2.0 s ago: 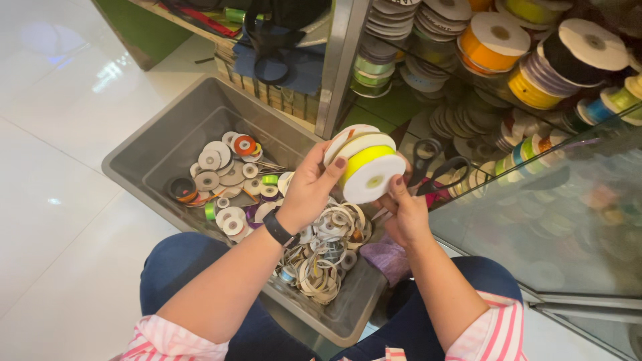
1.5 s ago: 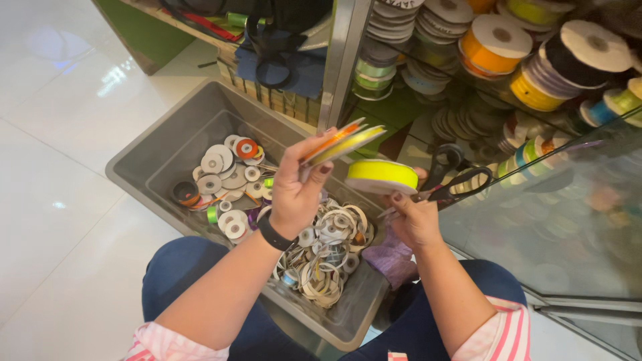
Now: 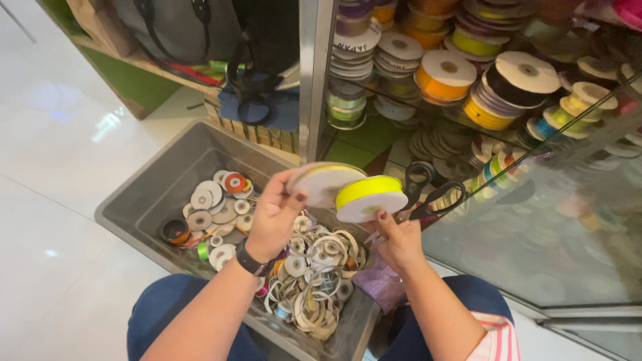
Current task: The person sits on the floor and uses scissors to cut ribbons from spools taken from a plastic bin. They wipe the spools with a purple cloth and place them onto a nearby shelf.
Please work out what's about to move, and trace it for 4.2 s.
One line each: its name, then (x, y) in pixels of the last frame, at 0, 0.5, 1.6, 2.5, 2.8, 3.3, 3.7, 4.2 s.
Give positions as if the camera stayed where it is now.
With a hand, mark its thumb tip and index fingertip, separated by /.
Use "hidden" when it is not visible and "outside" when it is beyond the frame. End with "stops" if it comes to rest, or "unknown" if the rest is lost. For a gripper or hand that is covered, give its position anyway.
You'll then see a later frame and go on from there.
wide neon yellow ribbon spool: (370, 199) (379, 187) (437, 179) (435, 174) (455, 93) (469, 65) (478, 64) hidden
thin orange ribbon spool: (313, 170) hidden (385, 132) (385, 126) stops
thin yellow ribbon spool: (329, 185) (337, 141) (389, 136) stops
black-handled scissors: (416, 204) (410, 207) (458, 215) (462, 205) (448, 197) (445, 198) (432, 190) (344, 221)
left hand: (301, 195)/(302, 175) (328, 158)/(313, 136) (383, 148)/(393, 133) (404, 148)/(405, 151) (429, 114)/(443, 88) (425, 84)/(457, 69) (430, 133)/(461, 131) (328, 226)/(346, 217)
right hand: (378, 211)/(380, 204) (385, 199)/(376, 202) (440, 192)/(435, 194) (437, 189)/(435, 189) (421, 187)/(429, 179) (416, 190)/(427, 186) (396, 200)/(399, 193) (339, 242)/(343, 238)

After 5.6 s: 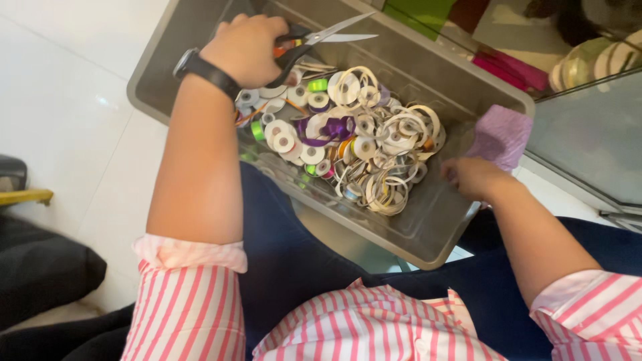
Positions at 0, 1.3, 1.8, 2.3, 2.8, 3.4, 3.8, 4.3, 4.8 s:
black-handled scissors: (309, 40) (317, 19) (363, 0) (435, 77) outside (331, 19) outside outside outside
purple cloth: (501, 137) (306, 36) (342, 105) (367, 112) (366, 77) (399, 106) (363, 76) (348, 38) (351, 56)
thin white ribbon spool: hidden hidden (430, 94) (431, 46) (557, 54) (489, 57) outside outside outside
left hand: (300, 90)/(284, 55) (313, 57)/(317, 29) (325, 54)/(330, 34) (428, 111)/(422, 90) (405, 29)/(384, 17) (402, 50)/(405, 33) (364, 14)/(344, 0) (348, 6)/outside outside
right hand: (468, 194)/(446, 188) (399, 160)/(387, 131) (442, 126)/(431, 96) (412, 121)/(427, 92) (463, 92)/(484, 56) (449, 85)/(474, 49) outside outside outside

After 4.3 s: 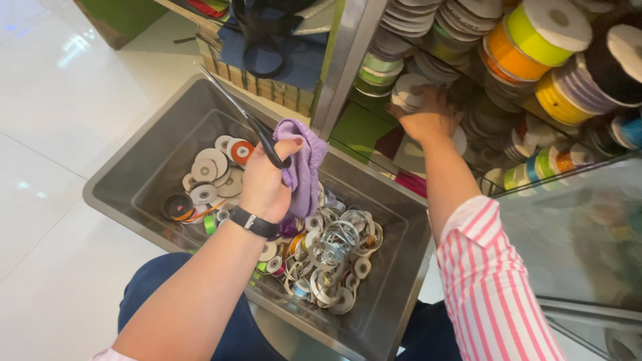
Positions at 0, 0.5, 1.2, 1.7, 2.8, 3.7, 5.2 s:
thin orange ribbon spool: (411, 90) (437, 99) (459, 95) (474, 126) (424, 97) (424, 97) hidden
thin yellow ribbon spool: (408, 100) (435, 105) (449, 97) (466, 130) (420, 104) (420, 104) hidden
black-handled scissors: (248, 117) (244, 119) (255, 122) (254, 118) (279, 127) (301, 139) (352, 167)
purple cloth: (302, 162) (300, 176) (307, 180) (302, 175) (321, 173) (478, 200) (398, 230)
left hand: (303, 153)/(287, 147) (301, 148)/(283, 143) (313, 155)/(293, 150) (312, 152)/(292, 147) (338, 169)/(323, 159) (336, 176)/(331, 167) (338, 204)/(337, 187)
right hand: (387, 113)/(420, 96) (417, 117)/(445, 102) (433, 109)/(468, 82) (448, 152)/(478, 129) (367, 198)/(379, 149) (511, 212)/(536, 181) (401, 280)/(381, 258)

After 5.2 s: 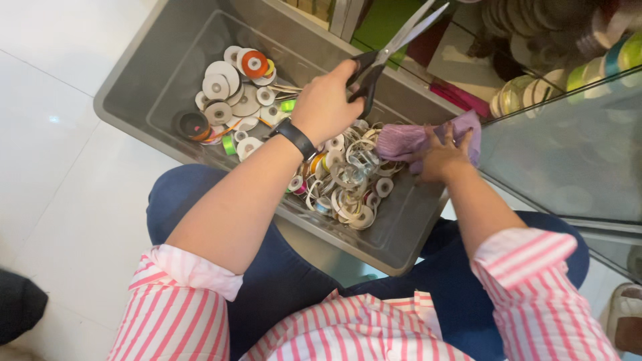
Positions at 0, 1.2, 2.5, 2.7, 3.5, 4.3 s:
black-handled scissors: (381, 58) (380, 64) (396, 64) (395, 62) (513, 29) hidden
purple cloth: (426, 141) (439, 150) (449, 141) (429, 143) (444, 170) (444, 170)
left hand: (362, 105)/(362, 85) (362, 113)/(356, 89) (369, 115)/(366, 93) (369, 111)/(367, 89) (460, 59)/(456, 55) (377, 172)/(379, 176)
right hand: (426, 192)/(405, 172) (419, 153)/(425, 145) (429, 153)/(409, 136) (460, 150)/(438, 123) (420, 195)/(413, 166) (469, 182)/(459, 138)

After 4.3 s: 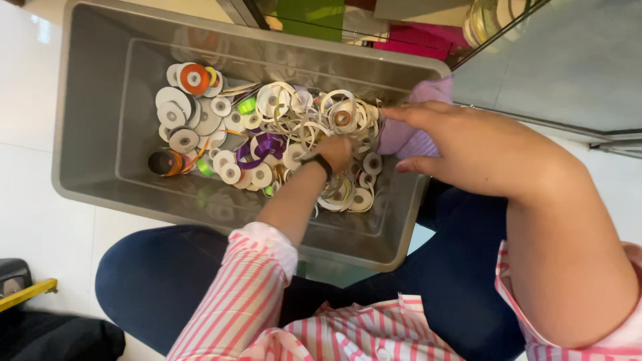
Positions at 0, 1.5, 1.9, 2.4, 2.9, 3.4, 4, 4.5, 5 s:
black-handled scissors: hidden outside outside (230, 72) (269, 130) (279, 122) (280, 117) (280, 117) (288, 118)
white spool of green ribbon: hidden (364, 151) (385, 141) (367, 81) (362, 85) (372, 77) (368, 82) (370, 87) (364, 98)
left hand: (349, 155)/(354, 156) (359, 18)/(352, 10) outside (291, 140)/(247, 104) (311, 190)/(278, 154) (318, 173)/(282, 149) (322, 170)/(279, 139) (305, 159)/(278, 141) (288, 149)/(279, 141)
right hand: (405, 173)/(387, 115) (382, 174)/(364, 141) (409, 156)/(383, 133) (377, 115)/(378, 59) (383, 110)/(384, 56) (391, 108)/(394, 49) (390, 117)/(388, 54) (389, 119)/(388, 63) (393, 121)/(383, 80)

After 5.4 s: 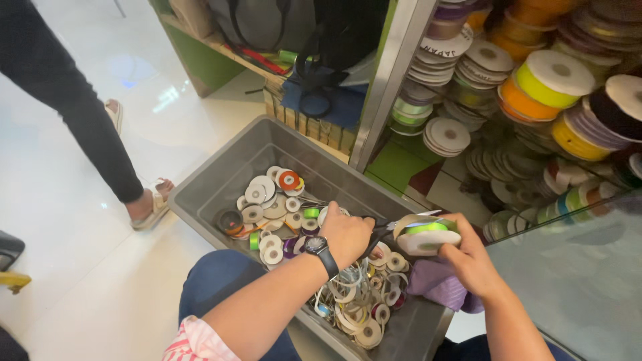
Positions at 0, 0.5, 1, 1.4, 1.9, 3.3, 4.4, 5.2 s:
left hand: (378, 252)/(362, 238) (356, 236)/(363, 238) (363, 237)/(369, 231) (364, 244)/(369, 227) (368, 238)/(366, 233) (363, 242)/(369, 233) (380, 253)/(375, 241) (364, 247)/(368, 232)
right hand: (446, 256)/(437, 236) (439, 259)/(428, 243) (418, 249)/(434, 214) (415, 261)/(422, 234) (412, 267)/(416, 241) (417, 253)/(429, 229) (422, 239)/(438, 222) (415, 254)/(425, 232)

